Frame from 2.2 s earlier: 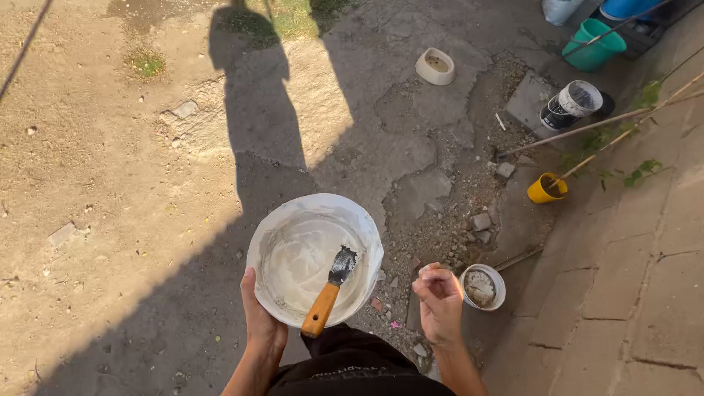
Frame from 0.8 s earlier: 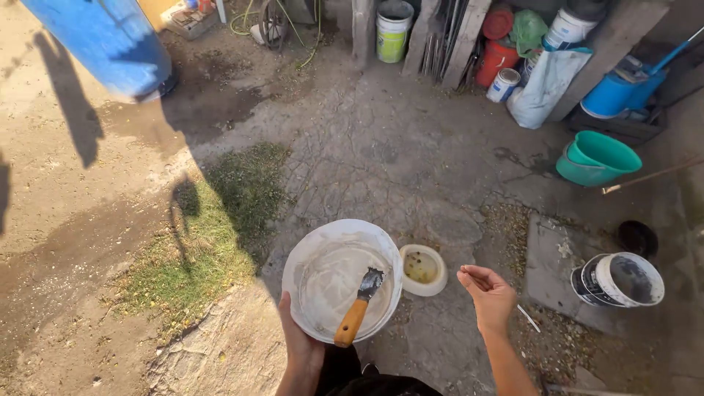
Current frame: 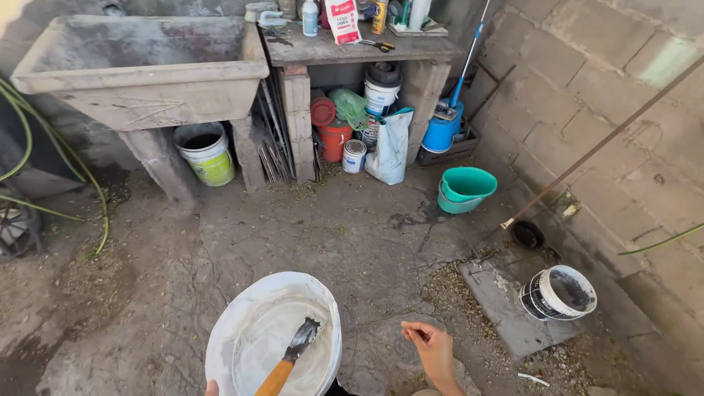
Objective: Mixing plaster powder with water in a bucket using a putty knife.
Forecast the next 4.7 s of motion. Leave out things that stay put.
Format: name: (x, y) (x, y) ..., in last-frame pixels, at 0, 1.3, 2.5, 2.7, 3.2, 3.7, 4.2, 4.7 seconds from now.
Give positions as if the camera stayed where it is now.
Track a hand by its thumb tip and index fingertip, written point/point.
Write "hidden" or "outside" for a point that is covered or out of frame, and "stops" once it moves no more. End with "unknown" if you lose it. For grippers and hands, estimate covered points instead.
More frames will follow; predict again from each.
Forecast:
white plastic bucket: (274, 339) (139, 77) (154, 63) (154, 62) (156, 66) (155, 68) (156, 73) (159, 75)
putty knife with orange wooden handle: (286, 361) (146, 89) (153, 70) (153, 69) (154, 73) (153, 75) (153, 79) (140, 63)
blue tap handle: hidden hidden (165, 18) (162, 12) (153, 0) outside (160, 5) hidden
left hand: (226, 344)/(246, 319) (92, 77)/(96, 97) (119, 65)/(130, 77) (119, 63)/(132, 76) (118, 64)/(134, 81) (118, 65)/(133, 83) (114, 67)/(132, 90) (123, 74)/(127, 88)
right hand: (410, 333)/(404, 325) (240, 90)/(239, 95) (160, 19)/(173, 20) (157, 11)/(168, 12) outside/(158, 2) outside outside/(168, 3) (153, 63)/(139, 58)

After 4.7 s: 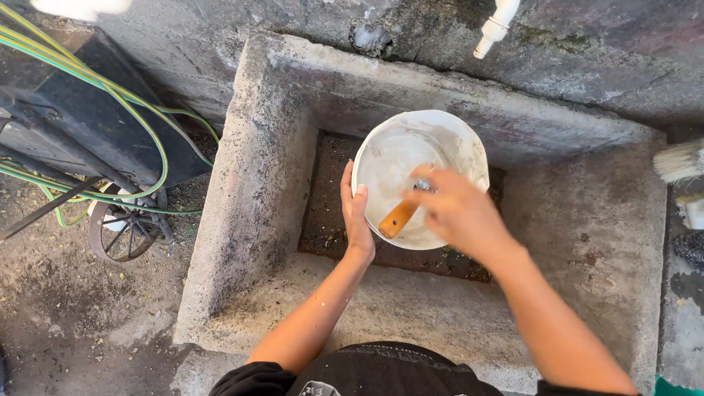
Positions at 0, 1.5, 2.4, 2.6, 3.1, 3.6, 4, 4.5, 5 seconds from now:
white plastic bucket: (420, 176) (438, 204) (431, 204) (425, 199) (432, 204) (439, 213) (430, 209) (441, 212) (440, 219)
putty knife with orange wooden handle: (407, 207) (432, 227) (452, 281) (435, 281) (461, 268) (470, 216) (442, 255) (420, 252) (451, 220)
left hand: (360, 188)/(349, 164) (368, 202)/(372, 173) (371, 227)/(355, 177) (379, 237)/(351, 183) (395, 229)/(367, 183) (401, 219)/(379, 180) (399, 225)/(372, 181) (396, 221)/(377, 184) (398, 218)/(382, 184)
right hand: (433, 206)/(410, 195) (433, 231)/(451, 215) (458, 287)/(468, 286) (446, 283)/(457, 291) (457, 273)/(468, 273) (474, 235)/(469, 234) (435, 269)/(430, 267) (416, 258)/(407, 248) (448, 241)/(441, 232)

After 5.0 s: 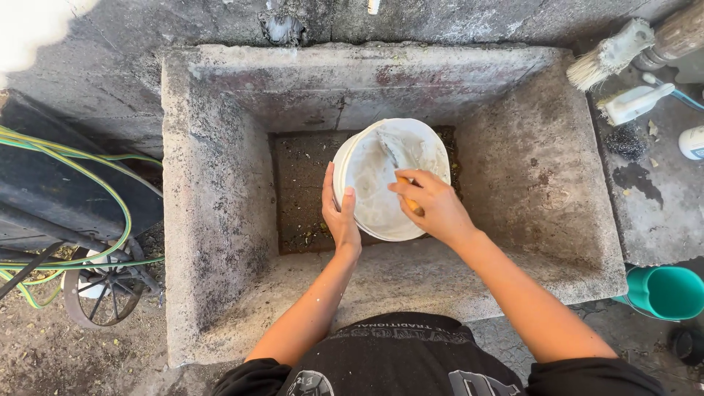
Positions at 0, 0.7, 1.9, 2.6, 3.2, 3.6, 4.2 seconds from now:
white plastic bucket: (392, 179) (396, 179) (410, 198) (415, 197) (420, 198) (419, 207) (416, 196)
putty knife with orange wooden handle: (400, 176) (399, 195) (426, 182) (394, 170) (396, 183) (390, 157) (368, 221)
left hand: (352, 187)/(332, 162) (352, 184)/(337, 164) (355, 185)/(354, 173) (356, 179)/(358, 169) (352, 178)/(362, 175) (356, 181)/(365, 179) (350, 172)/(365, 169)
right hand: (403, 197)/(395, 190) (406, 217)/(390, 205) (423, 196)/(420, 183) (386, 181)/(380, 171) (392, 194)/(390, 180) (378, 169)/(386, 159) (360, 231)/(371, 224)

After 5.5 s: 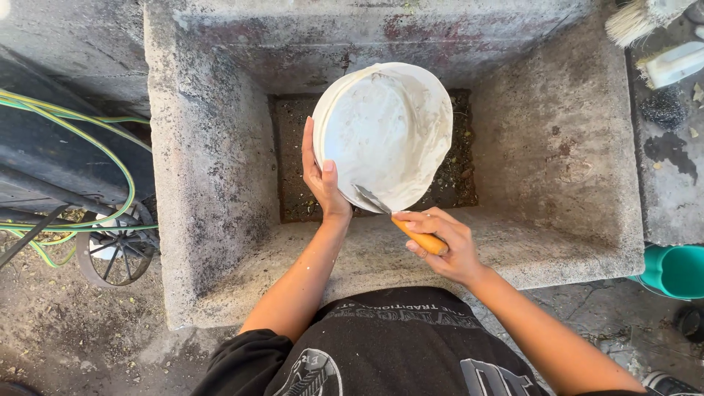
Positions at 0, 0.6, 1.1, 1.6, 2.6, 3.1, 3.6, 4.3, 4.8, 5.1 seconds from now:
white plastic bucket: (383, 136) (339, 128) (338, 122) (317, 119) (369, 143) (364, 140) (368, 134) (381, 148) (373, 141) (377, 141)
putty knife with orange wooden handle: (399, 220) (413, 239) (429, 208) (427, 231) (409, 114) (420, 164) (388, 198) (441, 156) (407, 187) (396, 201)
left hand: (332, 163)/(310, 121) (297, 159)/(268, 137) (292, 156)/(269, 135) (274, 160)/(254, 146) (323, 138)/(309, 120) (324, 152)/(300, 120) (320, 168)/(293, 123) (325, 161)/(312, 121) (325, 159)/(302, 121) (329, 155)/(306, 120)
right hand: (406, 241)/(405, 228) (425, 269)/(423, 257) (440, 239)/(437, 226) (445, 264)/(440, 257) (419, 127)/(418, 118) (426, 172)/(429, 167) (399, 201)/(402, 200) (449, 162)/(453, 156) (411, 202)/(411, 199) (397, 203)/(401, 199)

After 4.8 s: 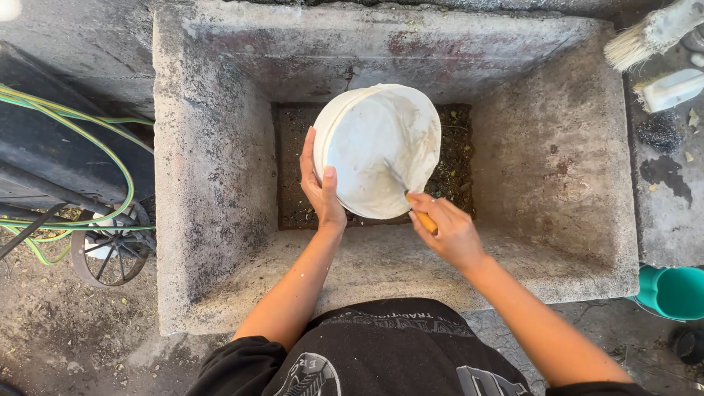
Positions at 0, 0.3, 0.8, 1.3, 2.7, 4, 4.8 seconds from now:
white plastic bucket: (377, 151) (381, 151) (393, 153) (394, 161) (396, 165) (409, 160) (632, 234)
putty knife with orange wooden handle: (410, 197) (399, 211) (457, 150) (429, 142) (393, 161) (432, 231) outside
left hand: (329, 167)/(308, 129) (334, 163)/(313, 128) (333, 161)/(326, 131) (349, 160)/(336, 132) (352, 158)/(337, 134) (364, 165)/(342, 127) (594, 232)/(561, 186)
right hand: (413, 211)/(414, 208) (400, 212)/(404, 209) (477, 148)/(481, 149) (446, 141)/(450, 144) (390, 170)/(390, 168) (427, 235)/(434, 232) (703, 281)/outside

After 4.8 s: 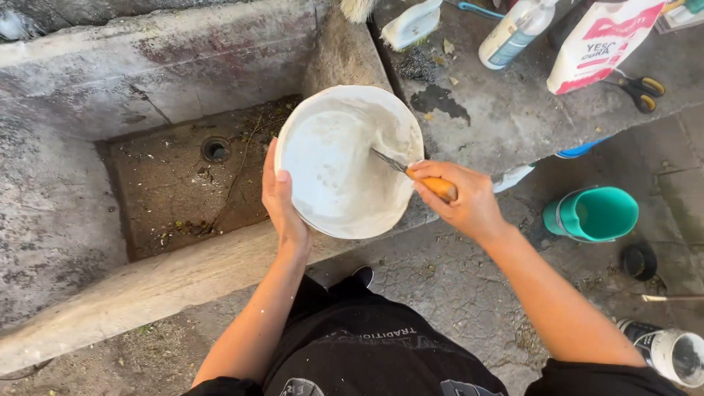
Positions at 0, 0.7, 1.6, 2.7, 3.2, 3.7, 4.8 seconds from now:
white plastic bucket: (350, 162) (427, 107) (459, 118) (466, 115) (456, 111) (464, 104) (469, 104)
putty knife with orange wooden handle: (414, 174) (468, 143) (485, 123) (522, 114) (512, 178) (519, 89) (497, 133)
left hand: (281, 170)/(276, 141) (366, 123)/(350, 92) (390, 141)/(383, 121) (412, 133)/(395, 109) (410, 129)/(381, 110) (430, 113)/(393, 97) (432, 116)/(397, 99)
right hand: (415, 181)/(417, 176) (470, 160)/(469, 152) (496, 111)/(504, 102) (536, 100)/(548, 94) (528, 188)/(533, 175) (517, 100)/(527, 91) (514, 128)/(523, 124)

